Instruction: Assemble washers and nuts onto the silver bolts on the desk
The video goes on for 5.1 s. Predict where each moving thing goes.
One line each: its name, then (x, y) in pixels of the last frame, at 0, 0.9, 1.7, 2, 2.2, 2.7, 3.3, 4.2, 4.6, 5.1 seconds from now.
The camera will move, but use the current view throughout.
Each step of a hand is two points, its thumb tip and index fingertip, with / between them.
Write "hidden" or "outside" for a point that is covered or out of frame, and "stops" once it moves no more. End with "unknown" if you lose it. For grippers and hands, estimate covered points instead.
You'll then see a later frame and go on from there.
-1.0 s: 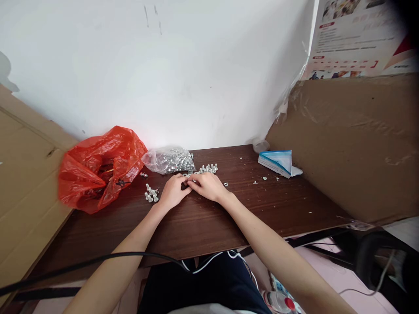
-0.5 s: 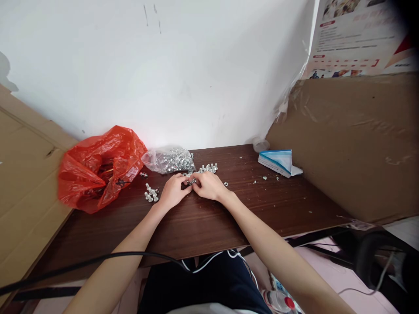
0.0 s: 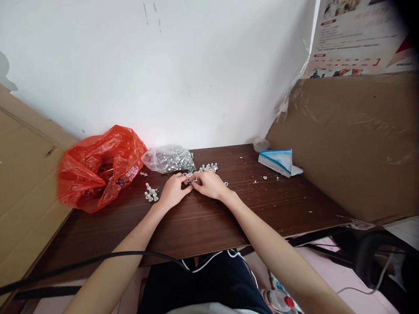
silver bolt with washers: (190, 181) (190, 177) (193, 169) stops
left hand: (191, 186)/(192, 185) (190, 186)/(191, 188) (192, 176)/(193, 172) (191, 175)/(192, 173) (191, 176)/(191, 172) (192, 176)/(192, 173) stops
right hand: (195, 183)/(189, 181) (191, 181)/(194, 180) (194, 168)/(195, 178) stops

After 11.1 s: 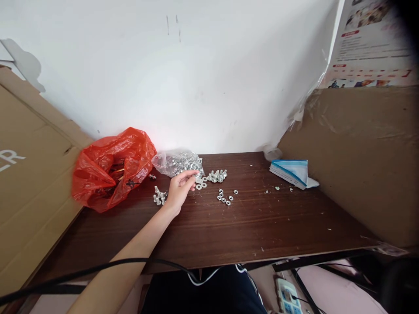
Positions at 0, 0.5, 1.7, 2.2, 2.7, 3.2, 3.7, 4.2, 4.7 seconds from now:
silver bolt with washers: (197, 174) (198, 181) (200, 181) (199, 181) (199, 182) (202, 182) (204, 186) (229, 169) (227, 176)
left hand: (198, 177)/(200, 172) (197, 184)/(199, 178) (203, 182)/(200, 178) (203, 182)/(202, 179) (203, 185)/(200, 180) (201, 188)/(205, 184) (202, 187)/(205, 186) (199, 185)/(206, 181) (209, 194)/(207, 180)

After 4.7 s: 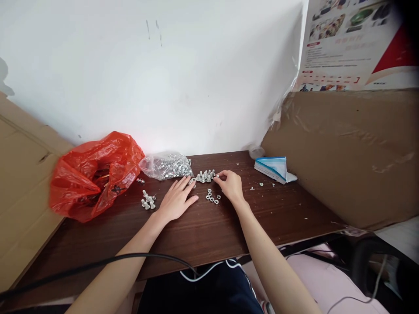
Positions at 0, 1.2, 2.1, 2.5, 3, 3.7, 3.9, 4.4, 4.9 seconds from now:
left hand: (198, 196)/(196, 182) (199, 198)/(199, 187) (196, 197)/(198, 188) (178, 192)/(188, 192) (172, 187)/(178, 189) (177, 189)/(183, 190) (178, 189)/(184, 189) (179, 189)/(186, 189) (181, 190)/(188, 190)
right hand: (216, 178)/(216, 178) (215, 179)/(213, 176) (204, 180)/(198, 181) (196, 191)/(192, 190) (196, 193)/(191, 193) stops

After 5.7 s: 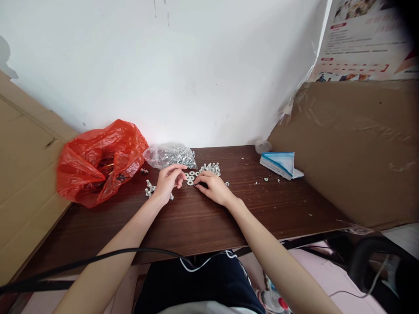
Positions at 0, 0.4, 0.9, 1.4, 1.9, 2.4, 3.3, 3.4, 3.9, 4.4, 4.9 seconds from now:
flat silver washer: (195, 182) (195, 182) (196, 177) (176, 193) (175, 194) (178, 195) stops
small silver lock washer: hidden hidden hidden (211, 189) (211, 189) (211, 189) (211, 189) (211, 189) (211, 189) (207, 188) (182, 185)
left hand: (184, 170)/(187, 169) (183, 170)/(186, 168) (184, 169)/(187, 168) (176, 165)/(184, 170) (177, 165)/(185, 170) (175, 161)/(189, 171) stops
right hand: (198, 185)/(194, 186) (196, 185)/(194, 184) (197, 176)/(195, 180) (177, 196)/(174, 198) (178, 198)/(176, 200) (180, 198)/(177, 196) (200, 173)/(199, 170) (205, 173)/(205, 168) (209, 191)/(207, 189) (207, 188)/(207, 188) (187, 187)/(182, 187)

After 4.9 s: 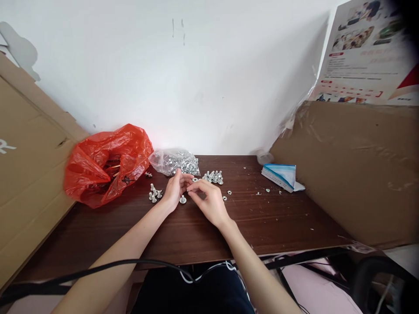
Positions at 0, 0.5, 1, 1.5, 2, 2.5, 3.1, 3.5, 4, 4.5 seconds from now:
right hand: (192, 192)/(188, 192) (186, 196)/(180, 198) (187, 197)/(181, 200) (184, 198)/(178, 204) (185, 199)/(179, 204) (185, 198)/(179, 205) (186, 197)/(180, 197) (187, 198)/(183, 192) stops

